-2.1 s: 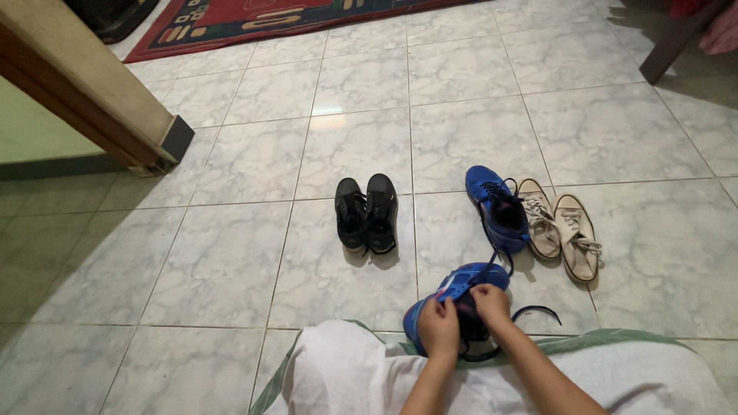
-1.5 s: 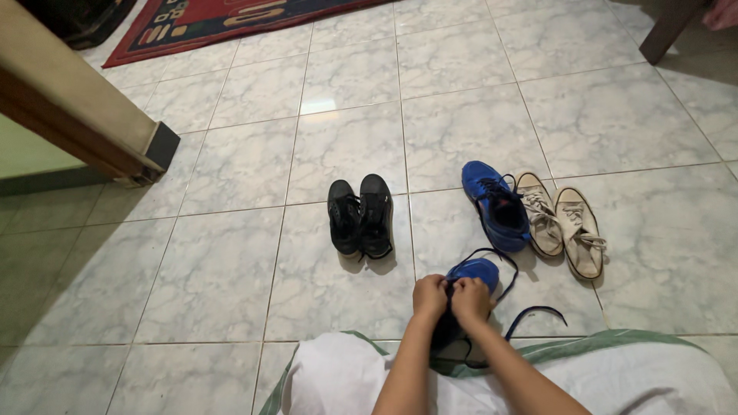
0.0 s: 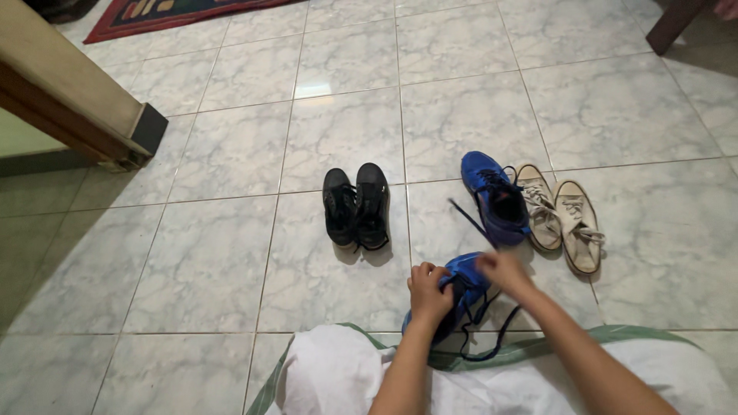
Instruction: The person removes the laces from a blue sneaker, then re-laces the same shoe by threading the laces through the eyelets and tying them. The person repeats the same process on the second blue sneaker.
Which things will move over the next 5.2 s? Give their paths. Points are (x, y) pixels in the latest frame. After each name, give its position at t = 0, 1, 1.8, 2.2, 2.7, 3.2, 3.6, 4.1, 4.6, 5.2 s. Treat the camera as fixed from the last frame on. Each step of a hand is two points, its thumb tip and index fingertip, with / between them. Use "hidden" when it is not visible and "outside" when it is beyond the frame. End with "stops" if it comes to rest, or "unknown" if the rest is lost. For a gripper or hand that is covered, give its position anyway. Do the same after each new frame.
blue sneaker: (457, 293) (453, 303) (446, 296) (447, 298) (446, 299) (449, 294) (447, 296) (445, 300) (442, 298) (460, 299)
dark navy shoelace: (484, 271) (459, 296) (450, 284) (457, 286) (462, 283) (467, 280) (468, 275) (412, 283) (398, 298) (416, 286)
left hand: (448, 287)/(447, 277) (403, 275)/(381, 269) (467, 305)/(459, 294) (469, 306)/(461, 299) (469, 308)/(465, 302) (472, 312)/(478, 302) (471, 302)/(475, 294) (377, 273)/(369, 263) (478, 305)/(471, 285) (472, 307)/(461, 302)
right hand: (479, 266)/(480, 260) (458, 246)/(459, 242) (465, 280)/(464, 284) (480, 272)/(482, 276) (486, 259)/(479, 264) (491, 258)/(480, 249) (489, 259)/(481, 248) (490, 261)/(489, 247) (480, 257)/(474, 258) (476, 305)/(478, 303)

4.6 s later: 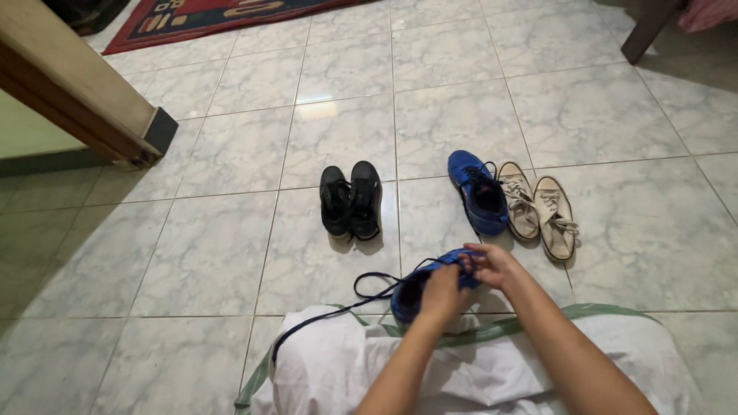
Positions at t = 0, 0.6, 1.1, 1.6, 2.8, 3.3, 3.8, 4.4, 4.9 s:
blue sneaker: (431, 281) (448, 282) (443, 280) stops
dark navy shoelace: (392, 285) (408, 274) (504, 268) (449, 268) (470, 277) (483, 273) (452, 271) (522, 321) (499, 325)
left hand: (465, 288)/(458, 270) (460, 292)/(450, 287) (454, 291)/(443, 290) (451, 294)/(442, 293) (460, 289)/(452, 285) stops
right hand: (469, 247)/(464, 249) (463, 291)/(466, 289) (556, 269)/(563, 261) (464, 288)/(469, 283) (474, 282)/(476, 281) (489, 286)/(492, 287) (450, 275)/(453, 271) (522, 295)/(499, 281) (465, 274)/(467, 285)

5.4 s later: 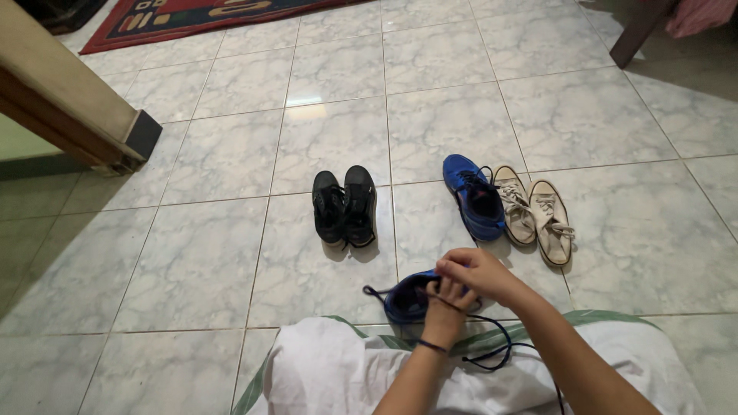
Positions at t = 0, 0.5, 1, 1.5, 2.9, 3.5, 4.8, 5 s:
blue sneaker: (422, 293) (437, 289) (435, 287) (447, 297) (442, 293) (441, 287) (445, 293) (447, 292)
dark navy shoelace: (475, 319) (395, 279) (391, 268) (422, 275) (524, 261) (473, 242) (519, 267) (517, 263)
left hand: (464, 300)/(470, 287) (375, 271)/(383, 281) (399, 278)/(386, 270) (458, 309)/(446, 283) (453, 305)/(428, 274) (449, 299)/(427, 278) (440, 280)/(441, 275) (438, 281)/(441, 278)
right hand: (444, 264)/(442, 273) (457, 285)/(469, 283) (459, 276)/(463, 277) (452, 280)/(457, 282) (459, 283)/(438, 265) (486, 230)/(483, 231) (451, 266)/(451, 263) (440, 263)/(437, 261)

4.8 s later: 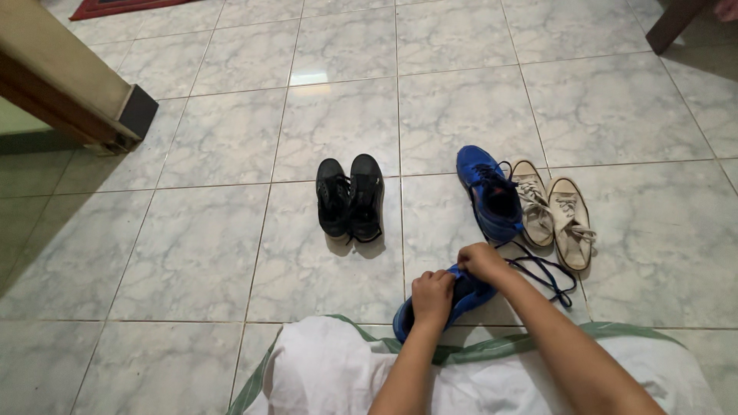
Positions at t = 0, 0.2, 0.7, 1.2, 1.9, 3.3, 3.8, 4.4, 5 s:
blue sneaker: (457, 295) (458, 294) (450, 289) (443, 290) (447, 314) (431, 233) (410, 202) stops
blue sneaker: (489, 194) (489, 194) (489, 194) (489, 194) (489, 194) (489, 194) (484, 191) (457, 287) (445, 321)
dark navy shoelace: (536, 270) (535, 267) (538, 270) (521, 290) (444, 251) (424, 244) (406, 202) (411, 208) (411, 208)
dark navy shoelace: (488, 176) (488, 176) (488, 176) (488, 176) (488, 176) (488, 176) (482, 182) (461, 278) (441, 294)
left hand: (452, 282)/(453, 277) (450, 283)/(452, 280) (471, 301)/(464, 291) (464, 285)/(460, 271) (403, 255)/(411, 257) (432, 278)/(434, 274) (424, 234)/(425, 228) (459, 300)/(445, 274) (447, 322)/(429, 308)
right hand: (463, 265)/(462, 262) (452, 263)/(449, 261) (486, 297)/(483, 289) (508, 275)/(505, 275) (489, 244)/(480, 200) (435, 247)/(437, 248) (489, 243)/(488, 227) (456, 349)/(453, 330) (445, 307)/(446, 304)

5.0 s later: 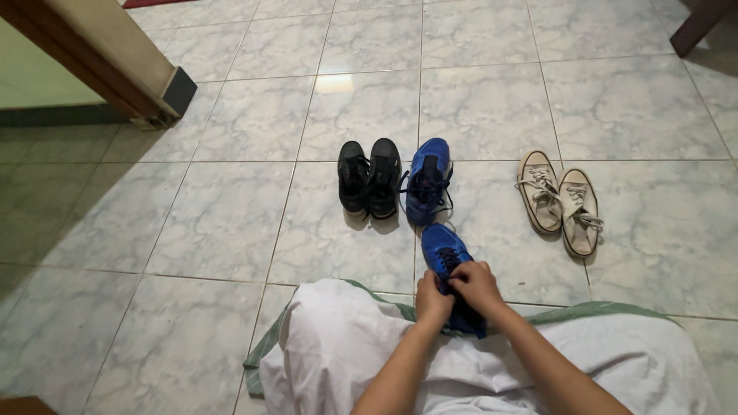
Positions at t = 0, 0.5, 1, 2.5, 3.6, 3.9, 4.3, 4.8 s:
blue sneaker: (453, 274) (465, 272) (469, 270) (469, 276) (471, 277) (474, 269) (477, 262) (476, 262)
dark navy shoelace: (450, 261) (461, 264) (468, 262) (477, 273) (477, 261) stops
left hand: (453, 293)/(437, 279) (456, 292)/(449, 272) (456, 290)/(449, 275) (453, 291)/(454, 281) (451, 288)/(452, 282) (454, 285)/(452, 277) (480, 297)/(478, 285) (480, 302)/(482, 295)
right hand: (452, 278)/(454, 276) (462, 281)/(468, 266) (470, 282)/(469, 285) (465, 273)/(451, 266) (487, 216)/(488, 217) (508, 234)/(511, 233) (482, 280)/(484, 282) (485, 278)/(483, 280)

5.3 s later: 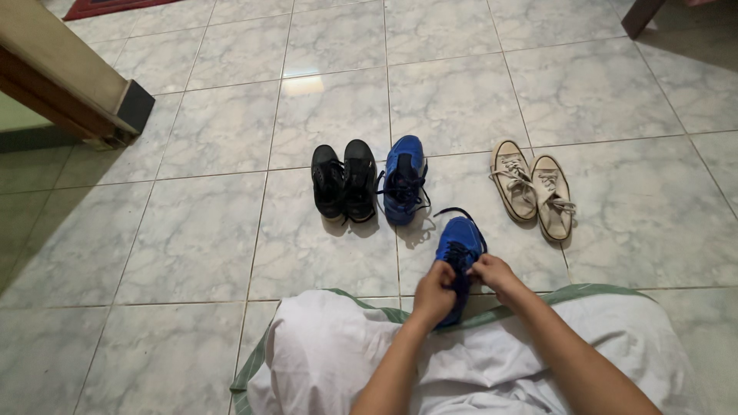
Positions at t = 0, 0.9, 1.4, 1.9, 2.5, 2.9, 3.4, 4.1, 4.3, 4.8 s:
dark navy shoelace: (460, 258) (482, 254) (493, 241) (460, 260) (459, 259) (456, 259) (464, 257) (462, 257) (458, 260) (477, 259)
left hand: (446, 284)/(446, 274) (472, 298)/(461, 290) (470, 299)/(460, 295) (452, 282)/(439, 270) (444, 282)/(444, 277) (446, 282)/(445, 277) (448, 282)/(448, 279) (447, 284)/(448, 280) (447, 283)/(447, 280) (446, 283)/(444, 276)
right hand: (473, 265)/(474, 269) (504, 228)/(510, 225) (535, 235)/(529, 233) (471, 267)/(469, 262) (448, 273)/(454, 264) (462, 266)/(457, 258) (476, 258)/(472, 244) (472, 259)/(460, 253) (454, 259)/(453, 258) (496, 207)/(504, 201)

